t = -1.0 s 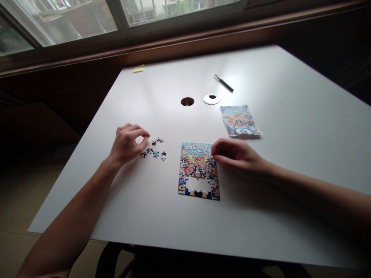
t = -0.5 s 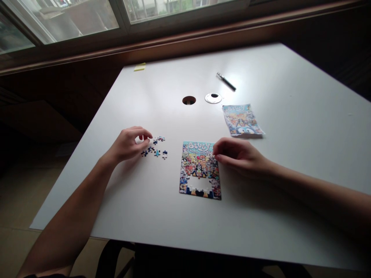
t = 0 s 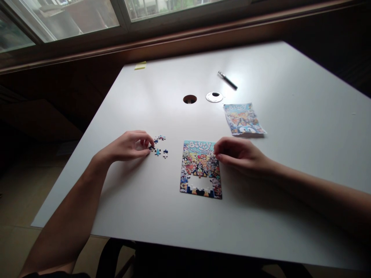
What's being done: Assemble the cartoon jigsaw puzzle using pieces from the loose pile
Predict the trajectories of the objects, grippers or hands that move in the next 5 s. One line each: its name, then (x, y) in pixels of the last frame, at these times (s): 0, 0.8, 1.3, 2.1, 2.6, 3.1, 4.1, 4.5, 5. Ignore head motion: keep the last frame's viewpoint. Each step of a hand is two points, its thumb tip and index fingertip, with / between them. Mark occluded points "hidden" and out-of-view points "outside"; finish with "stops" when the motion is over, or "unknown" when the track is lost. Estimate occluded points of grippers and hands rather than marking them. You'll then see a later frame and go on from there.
dark blue and cream jigsaw piece: (152, 149) (152, 149) (151, 149) (192, 177) stops
left hand: (150, 152)/(154, 148) (149, 153)/(154, 148) (151, 153)/(152, 148) (191, 181)/(193, 173) (192, 182)/(193, 174) (188, 178)/(193, 177) (188, 178)/(193, 174) (183, 176)/(189, 180) (181, 178)/(189, 179)
right hand: (217, 158)/(217, 156) (217, 158)/(217, 156) (217, 158)/(217, 156) (212, 179)/(205, 174) (212, 187)/(198, 179) (212, 188)/(198, 179) (212, 189)/(197, 179) (211, 187)/(197, 180) (216, 176)/(201, 173)

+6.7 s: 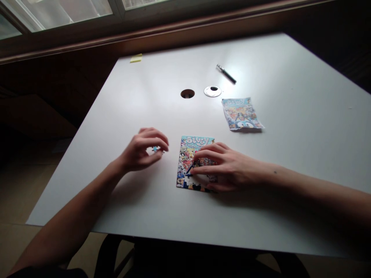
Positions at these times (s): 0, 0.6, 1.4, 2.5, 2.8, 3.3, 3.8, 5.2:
navy patterned jigsaw piece: (144, 151) (145, 152) (147, 156) (149, 157) (148, 156) (189, 160) (201, 170) (205, 163)
left hand: (159, 152)/(165, 153) (142, 152)/(147, 150) (145, 158)/(147, 155) (147, 159)/(150, 158) (145, 159)/(148, 157) (188, 159)/(189, 158) (195, 170)/(202, 171) (201, 169)/(204, 164)
right hand: (209, 184)/(194, 174) (208, 183)/(195, 173) (212, 170)/(205, 167) (211, 169)/(205, 166) (212, 169)/(205, 166) (210, 164)/(205, 165) (210, 161)/(208, 163) (209, 165)/(207, 167)

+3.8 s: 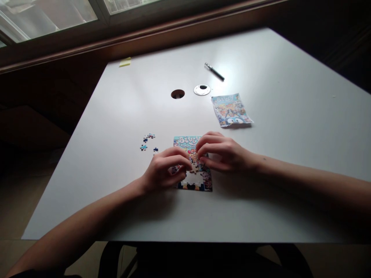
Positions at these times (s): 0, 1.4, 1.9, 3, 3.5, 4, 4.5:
navy patterned jigsaw piece: (192, 170) (196, 162) (196, 169) (137, 138) stops
light blue and dark jigsaw piece: (151, 136) (151, 136) (151, 136) (151, 136) (151, 139) (190, 160) (191, 164)
left hand: (188, 170)/(194, 171) (194, 168)/(196, 163) (194, 172)/(197, 168) (141, 142)/(146, 136) (149, 139)/(150, 139) (181, 164)/(193, 162) (187, 167)/(189, 167)
right hand: (202, 160)/(200, 161) (202, 163)/(200, 165) (202, 160)/(200, 163) (203, 159)/(201, 162) (202, 160)/(202, 162) (200, 165)/(197, 163) (200, 167)/(196, 165)

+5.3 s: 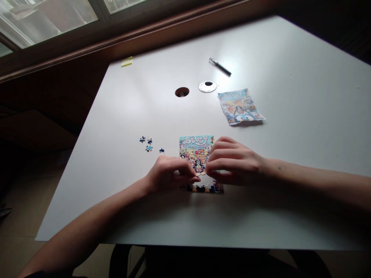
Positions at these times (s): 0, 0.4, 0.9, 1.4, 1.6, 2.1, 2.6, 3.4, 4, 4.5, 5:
left hand: (200, 181)/(193, 179) (201, 179)/(194, 175) (200, 178)/(196, 176) (193, 180)/(192, 182) (193, 181)/(192, 182) (193, 180)/(190, 182) (193, 180)/(193, 180) (193, 179)/(191, 181) (193, 178)/(191, 180) (153, 143)/(155, 144) (142, 141)/(144, 138)
right hand: (209, 172)/(210, 172) (210, 177)/(209, 174) (210, 176)/(211, 176) (210, 173)/(213, 176) (210, 174)/(213, 176) (208, 173)/(212, 174) (208, 175)/(210, 175) (208, 176)/(207, 176) (210, 179)/(205, 180) (211, 180)/(206, 179) (211, 165)/(212, 167)

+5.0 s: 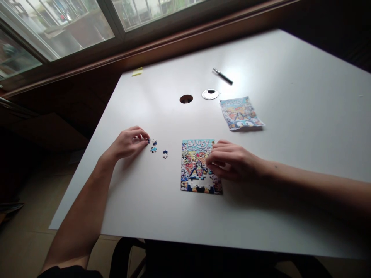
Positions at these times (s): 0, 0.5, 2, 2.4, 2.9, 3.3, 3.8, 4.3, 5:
navy patterned jigsaw piece: (147, 140) (192, 160) (205, 177) (207, 179) stops
left hand: (148, 142)/(149, 140) (188, 163)/(193, 157) (205, 180)/(206, 174) (205, 180)/(207, 175) (205, 192)/(211, 180) (161, 148)/(165, 146) (151, 153)/(152, 150) (151, 146)/(156, 144) (150, 147)/(155, 140)
right hand: (211, 166)/(212, 168) (209, 165)/(208, 164) (211, 158)/(208, 158) stops

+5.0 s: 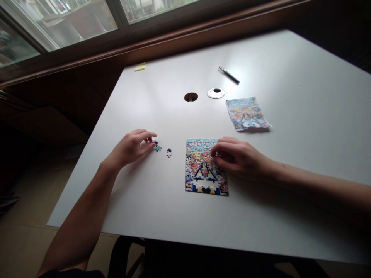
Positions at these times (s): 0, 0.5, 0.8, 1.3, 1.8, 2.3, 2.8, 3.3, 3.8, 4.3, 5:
blue and white jigsaw piece: (169, 152) (169, 152) (169, 152) (170, 154) (204, 172) (199, 183) stops
left hand: (154, 145)/(159, 138) (153, 144)/(157, 143) (161, 150)/(169, 148) (169, 154)/(170, 155) (200, 175)/(203, 172) (192, 185)/(196, 176) (194, 185)/(198, 175) (195, 192)/(204, 186) (194, 194)/(203, 186) (173, 161)/(179, 156) (153, 143)/(155, 141)
right hand: (216, 158)/(214, 158) (216, 158)/(214, 158) (216, 157)/(214, 158) (216, 158)/(214, 159) (212, 175)/(210, 172) (211, 179)/(211, 180) (211, 179)/(211, 181) (210, 179)/(211, 181) (213, 186)/(212, 187) (214, 178)/(210, 178) (215, 159)/(212, 158)

